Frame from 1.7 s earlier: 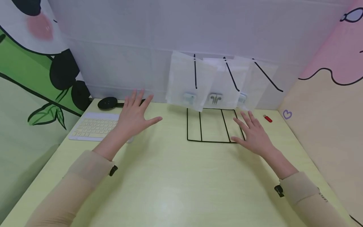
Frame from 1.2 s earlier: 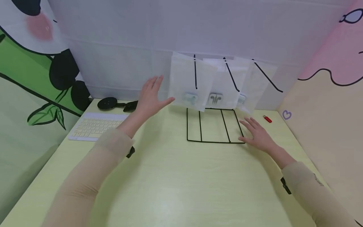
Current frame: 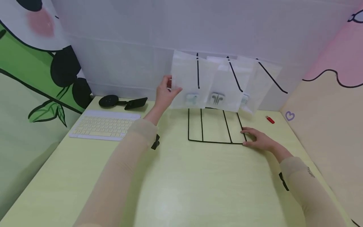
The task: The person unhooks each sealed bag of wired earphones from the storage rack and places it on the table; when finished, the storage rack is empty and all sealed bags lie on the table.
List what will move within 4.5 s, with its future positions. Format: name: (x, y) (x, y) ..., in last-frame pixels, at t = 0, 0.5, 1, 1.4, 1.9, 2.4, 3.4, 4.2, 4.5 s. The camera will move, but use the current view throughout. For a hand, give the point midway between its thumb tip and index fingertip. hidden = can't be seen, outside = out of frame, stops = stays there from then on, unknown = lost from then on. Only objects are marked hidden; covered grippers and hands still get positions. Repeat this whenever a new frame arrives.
sealed bag of light blue earphones: (193, 82) (192, 85) (191, 88) (192, 92) (191, 94) (190, 99) (186, 118) (163, 128) (155, 128)
left hand: (174, 83) (173, 85) (174, 86) (177, 87) (178, 88) (178, 94) (168, 112) (145, 117) (137, 116)

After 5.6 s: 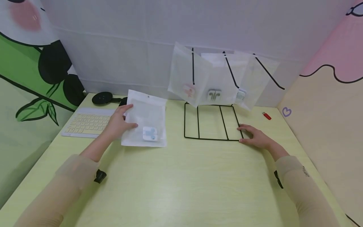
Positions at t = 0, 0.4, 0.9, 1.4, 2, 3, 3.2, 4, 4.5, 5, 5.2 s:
sealed bag of light blue earphones: (145, 120) (152, 119) (157, 119) (158, 120) (158, 120) (162, 122) stops
sealed bag of pink earphones: (189, 76) (189, 76) (189, 76) (189, 76) (189, 76) (189, 76) (189, 76) (187, 78) (186, 82) (185, 86) (185, 88)
left hand: (130, 114) (138, 114) (144, 115) (144, 118) (143, 118) (164, 80) (170, 76) (175, 77) (174, 78) (171, 81) (172, 83)

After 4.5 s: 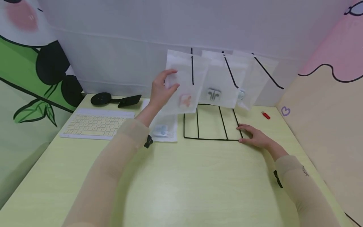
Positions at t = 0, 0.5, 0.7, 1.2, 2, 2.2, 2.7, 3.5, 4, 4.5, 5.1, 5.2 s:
sealed bag of pink earphones: (185, 83) (184, 87) (185, 88) (186, 92) (183, 104) (182, 107) (180, 115) (157, 126) (134, 135) (111, 146) (95, 160) (91, 163)
left hand: (173, 78) (171, 81) (171, 84) (172, 88) (171, 98) (170, 101) (168, 108) (145, 120) (120, 127) (96, 135) (77, 146) (75, 148)

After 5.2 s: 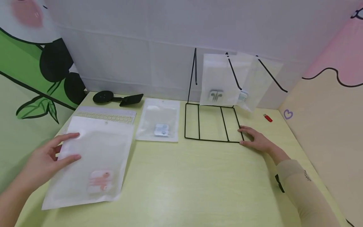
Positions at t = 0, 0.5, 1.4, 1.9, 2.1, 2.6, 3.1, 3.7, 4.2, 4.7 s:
sealed bag of pink earphones: (92, 162) (84, 168) (80, 177) (81, 178) (85, 175) stops
left hand: (76, 146) (68, 154) (67, 166) (66, 164) (69, 157) (91, 129) (136, 105) (181, 100) (198, 91) (203, 85)

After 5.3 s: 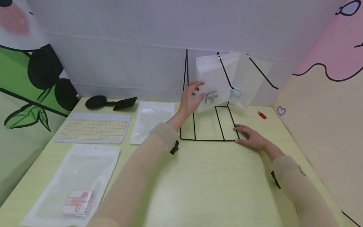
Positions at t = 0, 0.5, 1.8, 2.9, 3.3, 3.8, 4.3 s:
sealed bag of black earphones: (216, 83) (214, 85) (213, 93) (217, 100) (216, 102) (215, 105) (214, 107)
left hand: (200, 88) (200, 89) (203, 91) (206, 102) (205, 105) (203, 108) (201, 111)

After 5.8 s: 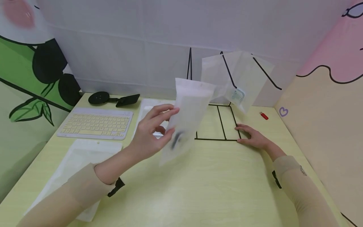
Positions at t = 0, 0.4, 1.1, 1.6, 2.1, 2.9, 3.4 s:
sealed bag of black earphones: (187, 119) (173, 129) (150, 142) (143, 151) (142, 165) (142, 177) (142, 180)
left hand: (171, 121) (157, 129) (132, 137) (124, 145) (123, 153) (125, 165) (122, 170)

